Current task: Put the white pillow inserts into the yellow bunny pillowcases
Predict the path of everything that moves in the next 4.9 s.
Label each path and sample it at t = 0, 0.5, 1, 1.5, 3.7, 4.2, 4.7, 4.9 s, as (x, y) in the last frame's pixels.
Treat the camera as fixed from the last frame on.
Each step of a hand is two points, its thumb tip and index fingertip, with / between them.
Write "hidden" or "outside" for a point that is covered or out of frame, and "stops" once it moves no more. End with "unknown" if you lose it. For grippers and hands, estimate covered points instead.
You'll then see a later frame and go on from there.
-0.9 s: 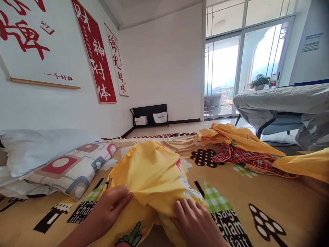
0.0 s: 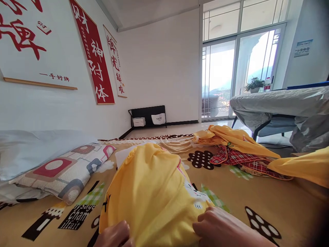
yellow bunny pillowcase: (148, 191) (148, 193) (151, 180) (159, 181) (174, 52) (132, 130) (143, 125) (157, 130)
white pillow insert with dark patch: (122, 156) (122, 156) (122, 156) (122, 156) (161, 209) (166, 191) (165, 185) (169, 189)

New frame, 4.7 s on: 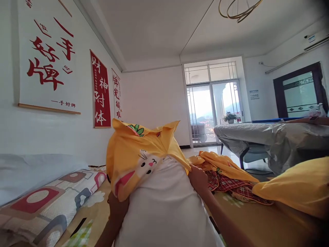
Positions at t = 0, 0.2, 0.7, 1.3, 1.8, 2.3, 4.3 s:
yellow bunny pillowcase: (144, 151) (156, 156) (174, 177) (174, 177) (164, 173) (164, 177) (157, 213)
white pillow insert with dark patch: (164, 209) (169, 213) (176, 224) (177, 222) (176, 222) (173, 217) (200, 197)
left hand: (127, 190)/(119, 181) (136, 191)/(126, 180) (159, 202)/(155, 194) (155, 191)/(153, 189) (150, 196)/(151, 194) (142, 204)/(141, 203) (165, 231)/(159, 219)
right hand: (191, 170)/(188, 169) (197, 178)/(192, 178) (198, 197)/(194, 201) (216, 211)/(214, 218) (206, 206)/(201, 207) (202, 201)/(197, 205) (200, 169)/(195, 170)

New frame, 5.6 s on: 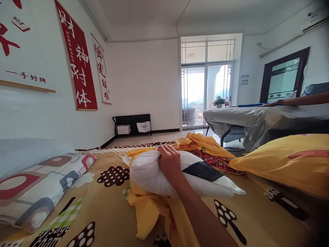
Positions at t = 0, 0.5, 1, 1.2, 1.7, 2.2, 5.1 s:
yellow bunny pillowcase: hidden hidden (145, 227) (145, 227) (145, 227) (145, 227) (165, 170)
white pillow insert with dark patch: (177, 176) (182, 173) (174, 185) (169, 191) (163, 199) (156, 165) (162, 219)
right hand: (165, 152)/(159, 153) (179, 148)/(172, 148) (154, 166)/(150, 169) (148, 177)/(146, 182) outside/(204, 203) (178, 161)/(172, 149) (185, 209)/(173, 174)

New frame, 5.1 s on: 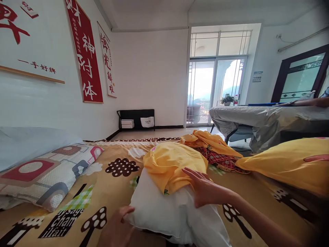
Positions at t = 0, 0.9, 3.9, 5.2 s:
yellow bunny pillowcase: (174, 165) (163, 173) (163, 160) (163, 160)
white pillow insert with dark patch: (172, 209) (178, 216) (170, 195) (166, 196)
left hand: (135, 219)/(138, 197) (140, 206)/(136, 215) (157, 175)/(160, 171) (155, 178)/(157, 164)
right hand: (194, 202)/(182, 169) (198, 188)/(195, 189) (175, 178)/(174, 180) (165, 197)/(162, 169)

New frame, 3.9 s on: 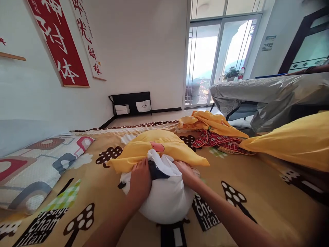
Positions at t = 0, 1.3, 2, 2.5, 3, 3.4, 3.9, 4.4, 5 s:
yellow bunny pillowcase: (157, 150) (154, 152) (158, 148) (159, 146) (157, 142) (156, 143) hidden hidden (160, 143)
white pillow insert with dark patch: (163, 192) (156, 200) (157, 203) (158, 192) (160, 185) (159, 185) (157, 188) (160, 190) (163, 181)
left hand: (148, 170)/(152, 163) (144, 175)/(147, 157) (132, 173)/(131, 166) (121, 152)/(127, 150) (135, 159)/(136, 149) (135, 161)/(137, 158) unknown
right hand: (170, 169)/(170, 172) (157, 198)/(152, 164) (155, 204)/(149, 189) (159, 178)/(151, 164) (167, 170)/(159, 160) (163, 172)/(155, 161) (156, 180)/(135, 175) (148, 176)/(142, 173) (151, 161)/(149, 161)

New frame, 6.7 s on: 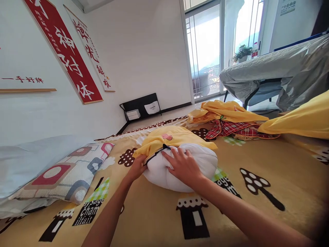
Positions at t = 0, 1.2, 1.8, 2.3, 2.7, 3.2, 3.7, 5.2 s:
yellow bunny pillowcase: (170, 138) hidden (169, 140) (167, 140) (167, 142) (162, 136) (155, 130) (143, 129)
white pillow insert with dark patch: (179, 168) (177, 165) (181, 171) (178, 176) (177, 175) (160, 172) (149, 170) (138, 172)
right hand: (168, 166)/(163, 152) (162, 165)/(157, 153) (187, 173)/(178, 161) (196, 184)/(194, 165) (194, 183)/(187, 164) (162, 180)/(153, 167) (144, 172)/(142, 164) (135, 164)/(133, 152)

